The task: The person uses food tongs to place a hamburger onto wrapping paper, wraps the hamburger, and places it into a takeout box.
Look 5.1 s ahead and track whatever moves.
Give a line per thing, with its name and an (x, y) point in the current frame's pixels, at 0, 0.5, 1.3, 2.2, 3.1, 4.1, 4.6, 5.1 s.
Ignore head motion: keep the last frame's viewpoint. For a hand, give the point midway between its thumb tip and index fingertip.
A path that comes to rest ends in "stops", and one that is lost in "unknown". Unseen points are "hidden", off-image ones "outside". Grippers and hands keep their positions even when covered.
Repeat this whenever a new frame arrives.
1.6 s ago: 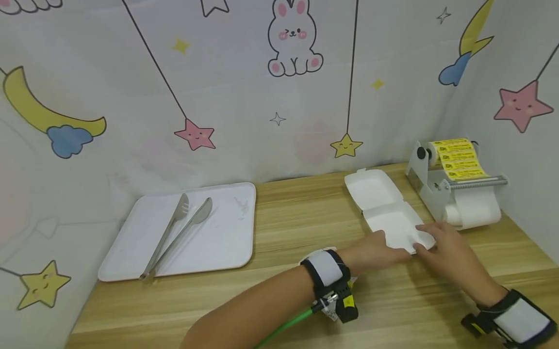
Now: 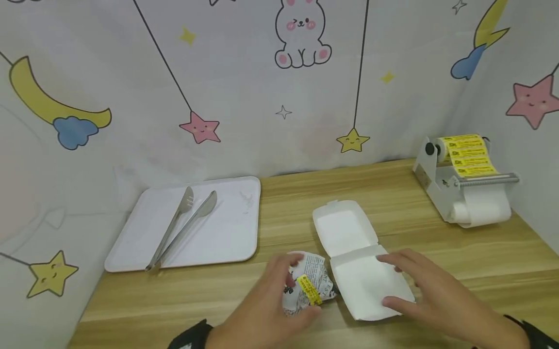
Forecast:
clamshell takeout box: (359, 260) (347, 237) (347, 237) (347, 237) (351, 240) (353, 242) (357, 242) (364, 262)
paper-wrapped hamburger: (307, 282) (299, 283) (298, 285) (352, 267) (362, 264) (369, 270) stops
left hand: (308, 280) (280, 279) (284, 282) (340, 265) (334, 250) (313, 203) (311, 203) (322, 234)
right hand: (370, 277) (306, 276) (301, 277) (354, 262) (362, 261) (362, 206) (375, 197) (382, 228)

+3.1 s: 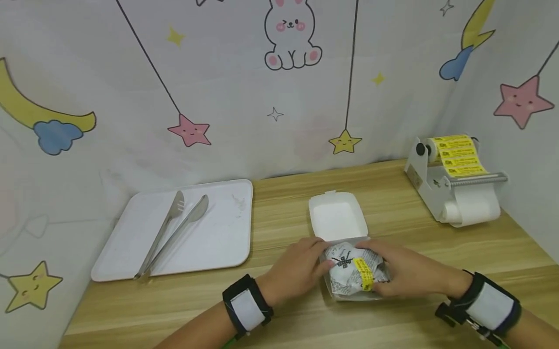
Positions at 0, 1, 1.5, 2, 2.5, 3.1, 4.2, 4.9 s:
clamshell takeout box: (344, 242) (347, 245) (350, 244) (358, 265) (355, 268) (351, 269) (348, 269) (345, 269)
left hand: (327, 253) (306, 206) (303, 206) (315, 237) (323, 244) (326, 262) (326, 269) (329, 269)
right hand: (356, 264) (355, 208) (368, 199) (375, 230) (365, 241) (363, 253) (344, 282) (338, 279)

